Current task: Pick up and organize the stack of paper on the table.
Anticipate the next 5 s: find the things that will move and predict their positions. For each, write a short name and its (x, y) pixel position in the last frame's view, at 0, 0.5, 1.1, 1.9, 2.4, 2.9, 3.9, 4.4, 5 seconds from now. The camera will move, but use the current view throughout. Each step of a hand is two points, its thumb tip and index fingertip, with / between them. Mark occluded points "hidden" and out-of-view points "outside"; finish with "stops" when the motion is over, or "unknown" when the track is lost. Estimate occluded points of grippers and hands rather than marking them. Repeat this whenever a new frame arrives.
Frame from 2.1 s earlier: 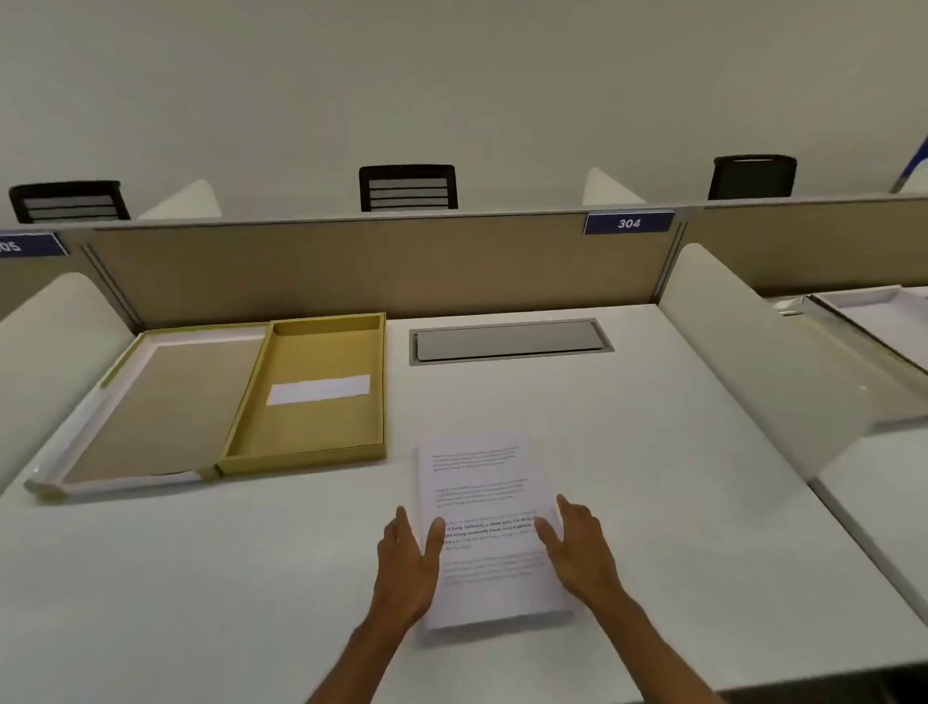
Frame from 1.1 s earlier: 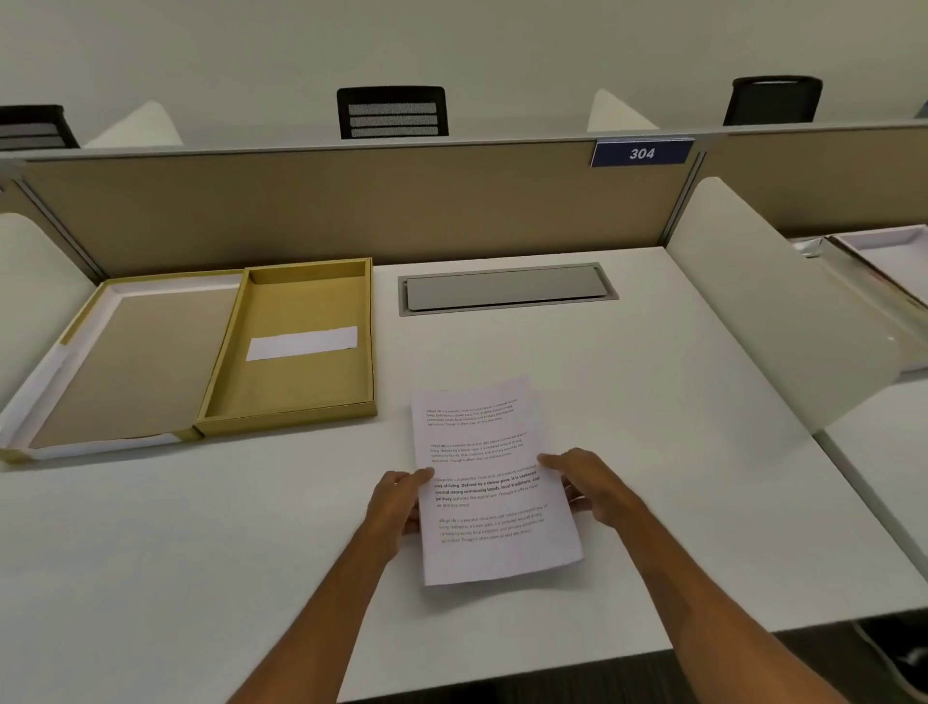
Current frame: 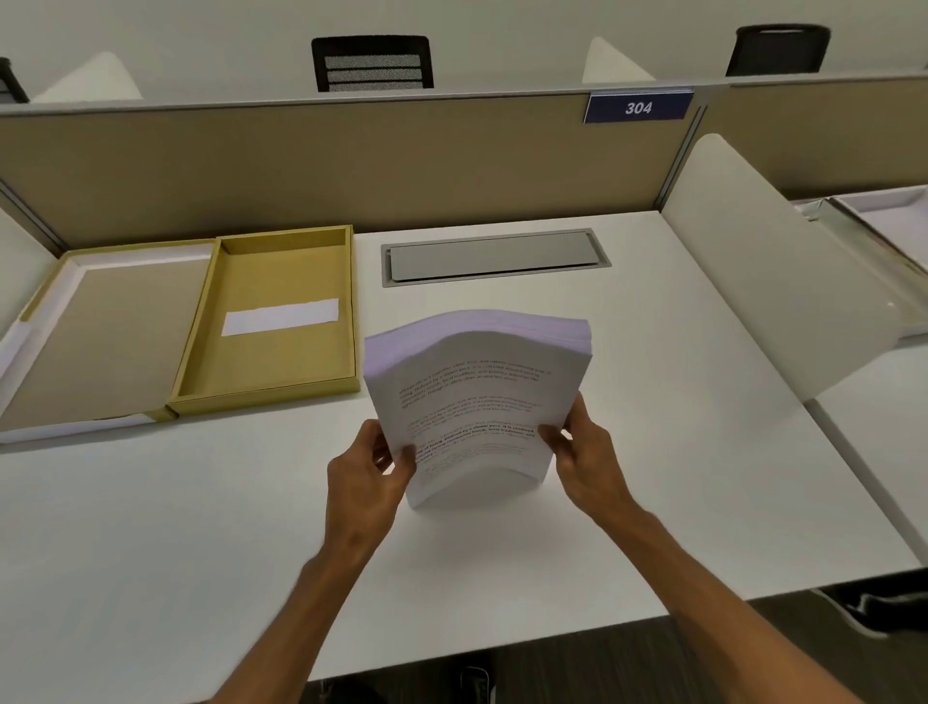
stack of printed white paper: (477, 414) (475, 412) (477, 418) (480, 408) (477, 406) (477, 406) (474, 407) (470, 407) (361, 394)
left hand: (413, 447)/(404, 426) (410, 452)/(400, 429) (424, 418)/(391, 380) (380, 351)/(394, 365) (391, 417)/(390, 387) (391, 417)/(388, 385) (407, 421)/(390, 389) (388, 438)/(391, 419) (281, 383)/(283, 375)
right hand: (551, 430)/(548, 399) (554, 427)/(546, 394) (552, 397)/(564, 363) (567, 334)/(560, 344) (561, 395)/(559, 359) (560, 395)/(560, 361) (541, 407)/(556, 361) (549, 411)/(540, 379) (432, 364)/(429, 344)

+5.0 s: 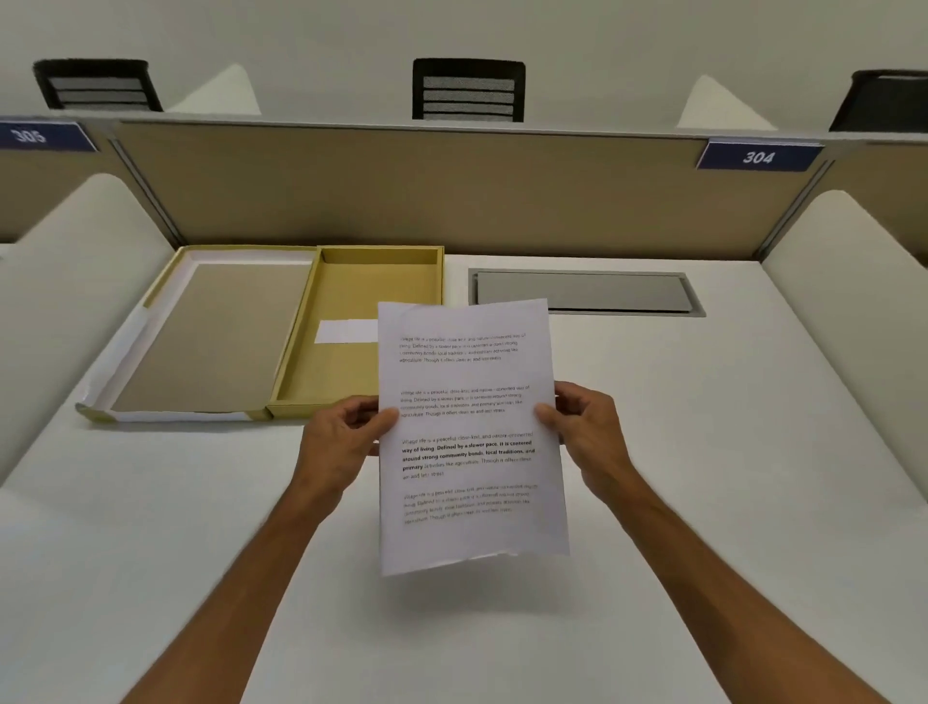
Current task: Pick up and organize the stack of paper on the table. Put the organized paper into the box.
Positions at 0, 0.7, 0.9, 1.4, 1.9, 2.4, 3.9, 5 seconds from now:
stack of printed white paper: (468, 433) (369, 315) stops
left hand: (394, 412)/(392, 401) (308, 284)/(310, 290) (320, 291)/(317, 300) (325, 296)/(320, 302) (340, 300)/(326, 300) (352, 304)/(340, 305) (345, 384)/(315, 315) (347, 381)/(310, 323)
right hand: (538, 409)/(533, 387) (415, 288)/(415, 283) (412, 292)/(413, 297) (412, 296)/(416, 303) (396, 294)/(397, 301) (390, 292)/(401, 295) (373, 330)/(404, 295) (363, 270)/(385, 274)

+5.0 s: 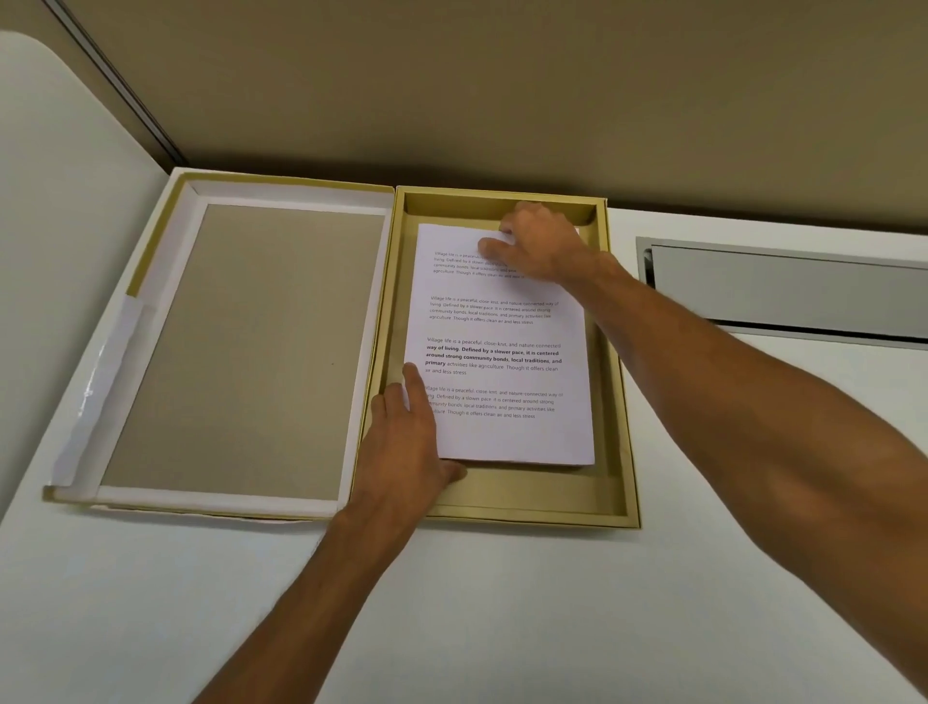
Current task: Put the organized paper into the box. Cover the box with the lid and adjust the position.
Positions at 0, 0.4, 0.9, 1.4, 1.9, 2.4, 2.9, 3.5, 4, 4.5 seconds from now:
yellow box lid with white panel: (248, 341) (248, 341) (248, 341) (248, 341) (248, 341) (248, 341) (204, 337) (386, 271) (485, 348) (501, 351)
left hand: (472, 459)/(409, 355) (473, 459)/(407, 350) (486, 396)/(411, 342) (474, 391)/(417, 347) (294, 506)/(281, 511) (305, 505)/(291, 510) (305, 523)/(245, 510) (380, 523)/(323, 489) (428, 543)/(407, 491) (447, 545)/(437, 501)
right hand: (482, 243)/(509, 245) (480, 240)/(510, 233) (553, 354)/(579, 329) (542, 372)/(579, 344) (458, 553)/(481, 483) (449, 580)/(474, 521) (449, 579)/(478, 518) (449, 584)/(475, 521) (493, 572)/(555, 502) (646, 510)/(648, 510)

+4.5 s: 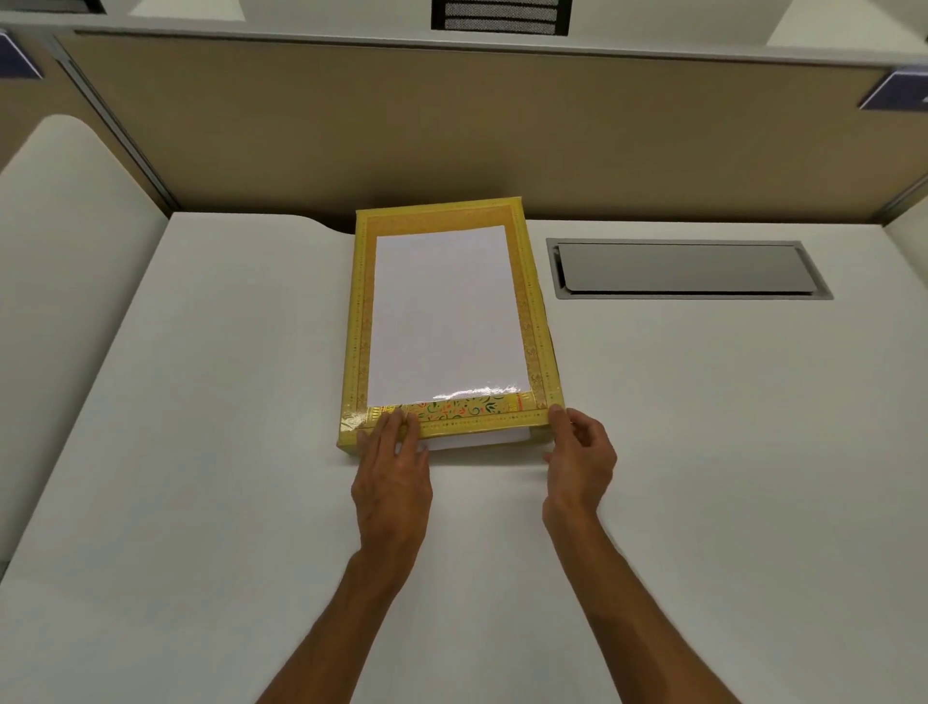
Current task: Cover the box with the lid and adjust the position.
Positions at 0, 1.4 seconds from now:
left hand: (417, 462)/(406, 427) (404, 284)/(374, 259)
right hand: (557, 407)/(561, 412) (492, 278)/(511, 252)

